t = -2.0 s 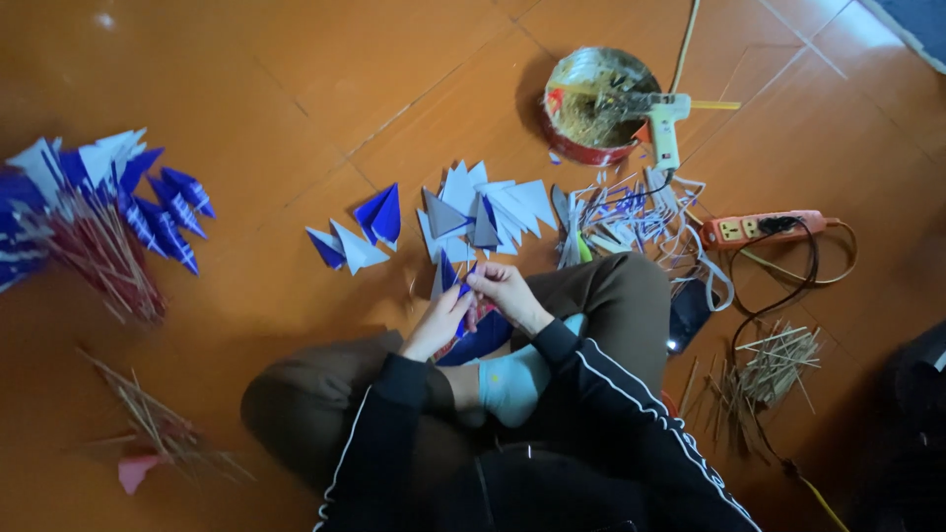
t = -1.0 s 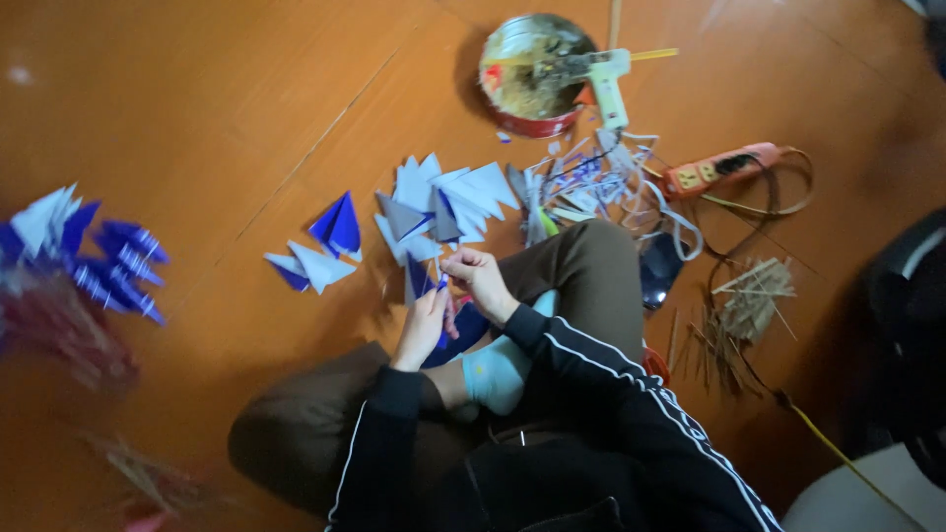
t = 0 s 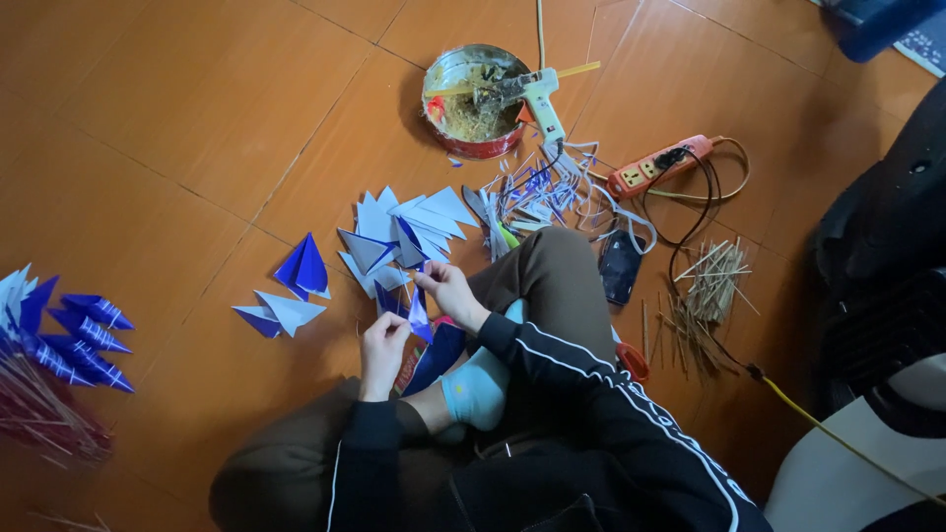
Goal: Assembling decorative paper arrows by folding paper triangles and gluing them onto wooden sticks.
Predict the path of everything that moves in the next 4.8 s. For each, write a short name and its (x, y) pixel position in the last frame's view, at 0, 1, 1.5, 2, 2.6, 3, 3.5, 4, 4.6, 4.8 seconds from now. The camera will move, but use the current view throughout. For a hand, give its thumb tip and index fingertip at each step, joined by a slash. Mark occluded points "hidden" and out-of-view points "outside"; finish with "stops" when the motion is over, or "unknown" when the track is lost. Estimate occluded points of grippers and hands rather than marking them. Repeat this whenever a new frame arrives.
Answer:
blue and white paper triangle: (418, 307) (366, 317) (373, 321) (375, 312) (270, 299) (279, 291) stops
blue and white paper triangle: (386, 299) (386, 299) (386, 299) (386, 299) (386, 299) (362, 291) (370, 299) (383, 319) (395, 328) (394, 328)
left hand: (409, 329)/(412, 332) (366, 305)/(363, 305) (366, 312)/(371, 307) (379, 326)/(375, 311) (313, 311)/(310, 305) (357, 313)/(377, 342) (369, 307)/(367, 305) (371, 319)/(365, 345) (365, 337)/(381, 329) (369, 334)/(383, 333)
right hand: (409, 274)/(422, 285) (391, 331)/(381, 311) (385, 332)/(372, 315) (392, 314)/(385, 292) (374, 297)/(391, 299) (365, 300)/(384, 309) (397, 283)/(405, 290) (410, 283)/(409, 282) (418, 285)/(416, 288) (416, 284)/(413, 294)

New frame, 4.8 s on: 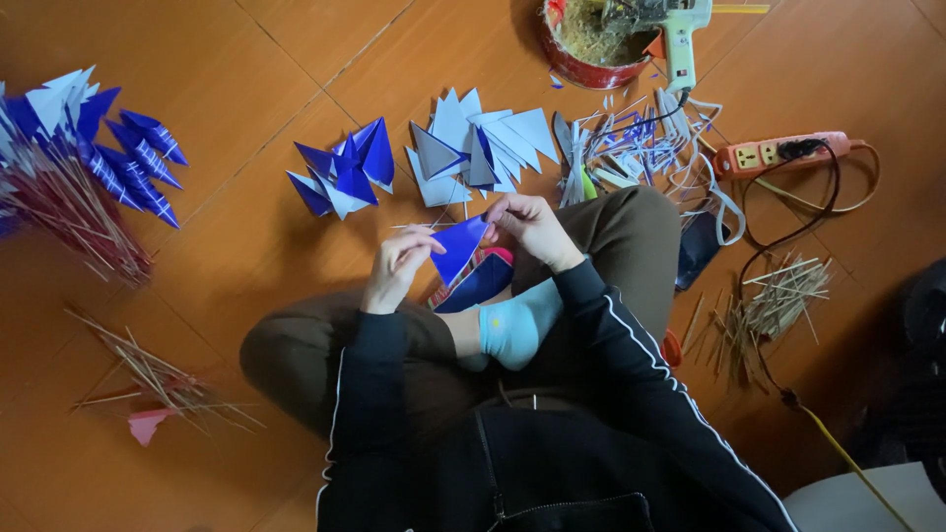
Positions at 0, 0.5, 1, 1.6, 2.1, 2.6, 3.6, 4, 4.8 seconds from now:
blue and white paper triangle: (455, 248) (455, 255) (455, 239) (455, 249) (465, 265) (462, 270) (425, 222) (418, 221) (426, 220)
red-handled scissors: (670, 349) (670, 349) (670, 349) (670, 349) (670, 349) (670, 349) (664, 354) (677, 355) (500, 317)
left hand: (430, 247)/(444, 250) (453, 235)/(452, 234) (443, 224)/(443, 222) (447, 226)/(444, 223) (465, 235)/(464, 231) (464, 238)/(464, 237) (431, 218)/(416, 204) (416, 227)/(419, 219) (427, 218)/(424, 213)
right hand: (492, 210)/(486, 220) (479, 218)/(472, 229) (449, 237)/(455, 249) (447, 247)/(455, 255) (457, 221)/(463, 229) (461, 229)/(468, 234) (659, 352)/(678, 328) (676, 353)/(671, 330) (487, 327)/(486, 297)

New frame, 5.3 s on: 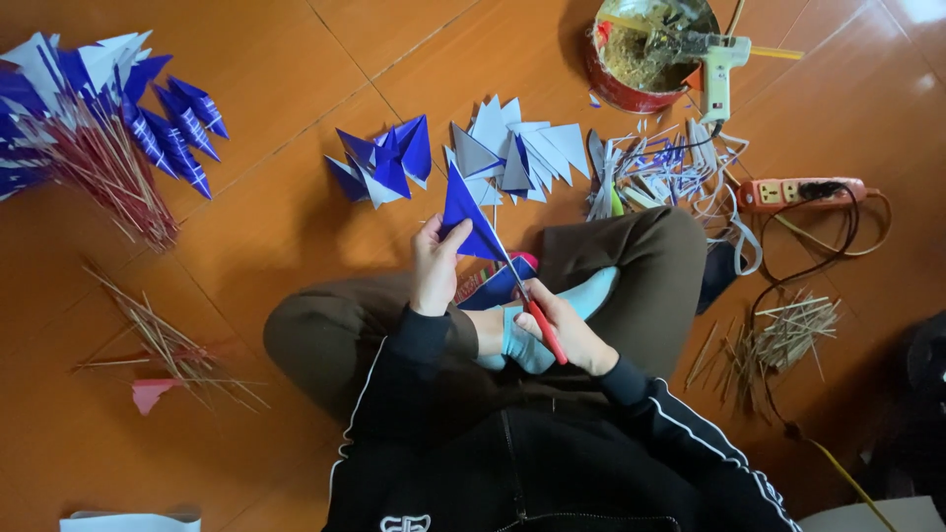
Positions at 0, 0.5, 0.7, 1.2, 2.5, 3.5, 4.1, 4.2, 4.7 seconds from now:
blue and white paper triangle: (467, 219) (471, 220) (481, 226) (508, 241) (484, 236) (496, 272) (488, 246) (486, 252) (484, 287)
red-handled scissors: (532, 306) (534, 303) (535, 300) (545, 299) (579, 241) (597, 160) stops
left hand: (474, 218)/(469, 215) (478, 220)/(475, 218) (491, 222)/(488, 219) (513, 237)/(508, 239) (493, 233)/(488, 225) (494, 250)/(495, 253) (489, 252)/(488, 252) (490, 252)/(489, 256) (484, 290)/(501, 264)
right hand: (507, 316)/(514, 302) (514, 311)/(519, 308) (518, 311)/(522, 307) (528, 300)/(528, 303) (551, 228)/(566, 224) (499, 244)/(502, 242) (518, 240)/(521, 238) (516, 246)/(518, 246) (516, 256)/(509, 264)

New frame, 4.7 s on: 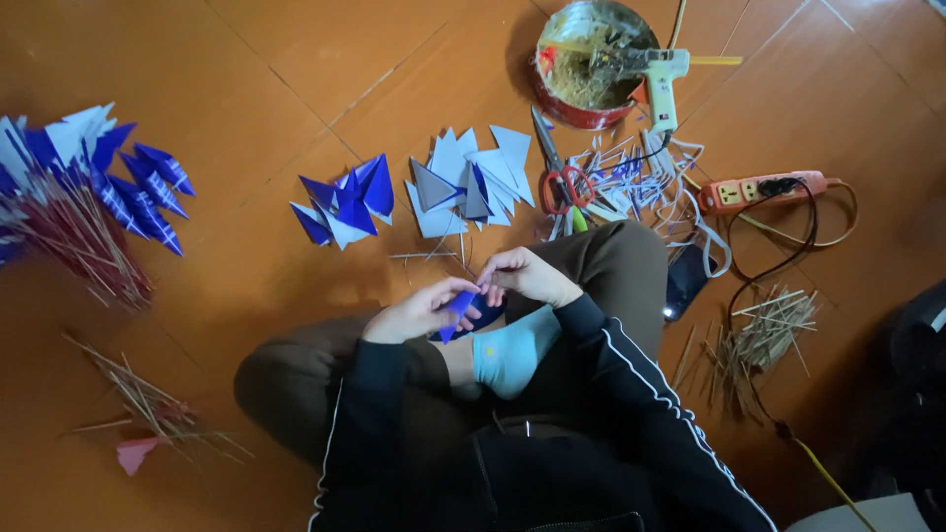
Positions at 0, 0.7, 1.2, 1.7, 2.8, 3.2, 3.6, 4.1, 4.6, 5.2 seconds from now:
blue and white paper triangle: (458, 310) (462, 278) (466, 273) (471, 269) (485, 283) (507, 249) (460, 268) (442, 254) (439, 253) (451, 255)
left hand: (457, 314)/(474, 285) (467, 276)/(470, 289) (467, 272)/(474, 290) (470, 271)/(476, 294) (474, 293)/(476, 292) (467, 297)/(472, 293) (455, 269)/(452, 263) (433, 251)/(434, 252) (428, 251)/(428, 246) (441, 272)/(437, 257)
right hand: (487, 276)/(481, 284) (460, 262)/(460, 267) (465, 251)/(468, 263) (471, 246)/(471, 257) (494, 241)/(500, 251) (530, 215)/(531, 227) (469, 255)/(472, 254) (460, 271)/(462, 272) (457, 276)/(449, 267) (463, 262)/(460, 230)

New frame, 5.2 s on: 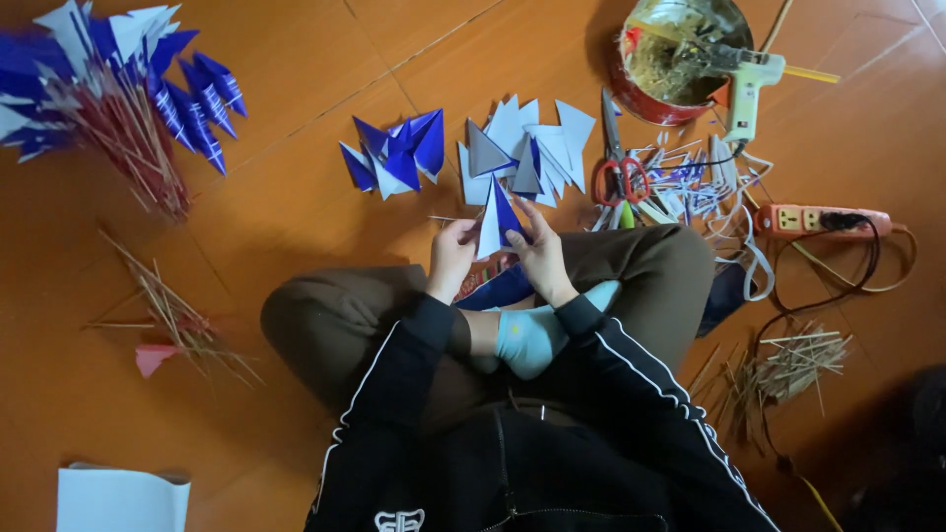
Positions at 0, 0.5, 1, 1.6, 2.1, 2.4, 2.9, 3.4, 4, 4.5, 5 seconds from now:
blue and white paper triangle: (500, 222) (403, 181) (410, 157) stops
blue and white paper triangle: hidden hidden (549, 169) (543, 185) (492, 214) (490, 216) (497, 237) (507, 263) (532, 248) (500, 232) (503, 262)
left hand: (484, 237)/(483, 221) (387, 191)/(376, 180) (426, 189)/(416, 175) (478, 207)/(475, 200) (483, 211)/(484, 212) (477, 208)/(477, 204) (494, 217)/(491, 215) (511, 241)/(512, 239) (502, 249)/(506, 253) (501, 234)/(497, 229) (496, 274)/(509, 222)
right hand: (511, 232)/(515, 198) (444, 207)/(446, 170) (541, 176)/(545, 166) (529, 208)/(537, 187) (496, 235)/(519, 186) (495, 234)/(500, 237) (493, 240)/(504, 235) (520, 211)/(523, 222) (543, 210)/(550, 218) (528, 228)/(531, 224) (533, 241)/(523, 245)

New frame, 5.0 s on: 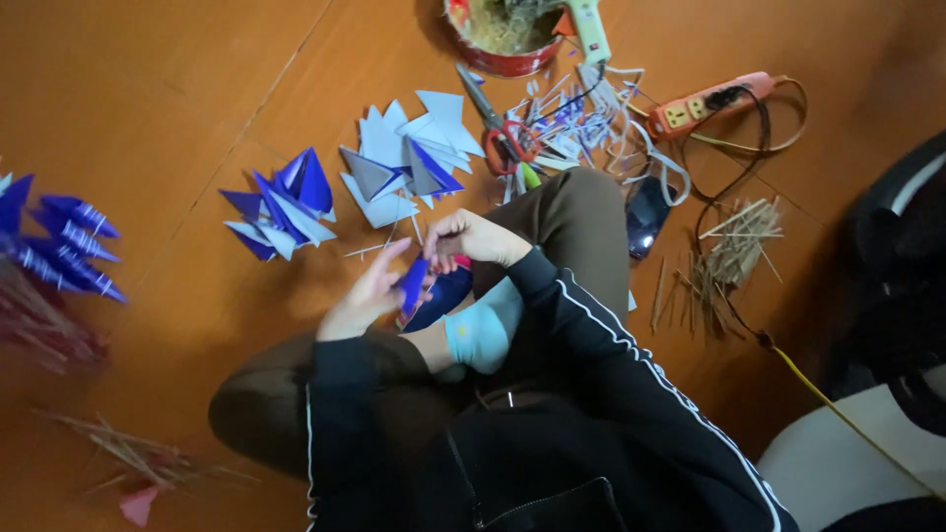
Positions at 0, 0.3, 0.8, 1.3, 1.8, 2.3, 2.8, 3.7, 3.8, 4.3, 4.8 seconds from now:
blue and white paper triangle: (414, 281) (412, 272) (410, 272) (416, 266) (412, 255) (417, 278) (429, 257) (383, 249) (384, 250) (393, 252) (344, 243)
left hand: (409, 295)/(407, 239) (417, 262)/(426, 270) (414, 256)/(423, 272) (419, 256)/(428, 279) (414, 257)/(424, 277) (410, 256)/(408, 250) (419, 272)/(418, 265) (381, 243)/(373, 236) (380, 244)/(371, 237) (385, 252)/(384, 242) (329, 257)/(327, 247)
right hand: (434, 248)/(425, 257) (425, 244)/(405, 226) (407, 238)/(412, 242) (411, 232)/(417, 234) (418, 215)/(420, 224) (403, 243)/(412, 249) (424, 210)/(431, 218) (388, 274)/(388, 261) (391, 277)/(383, 261) (397, 262)/(396, 241) (382, 233)/(374, 220)

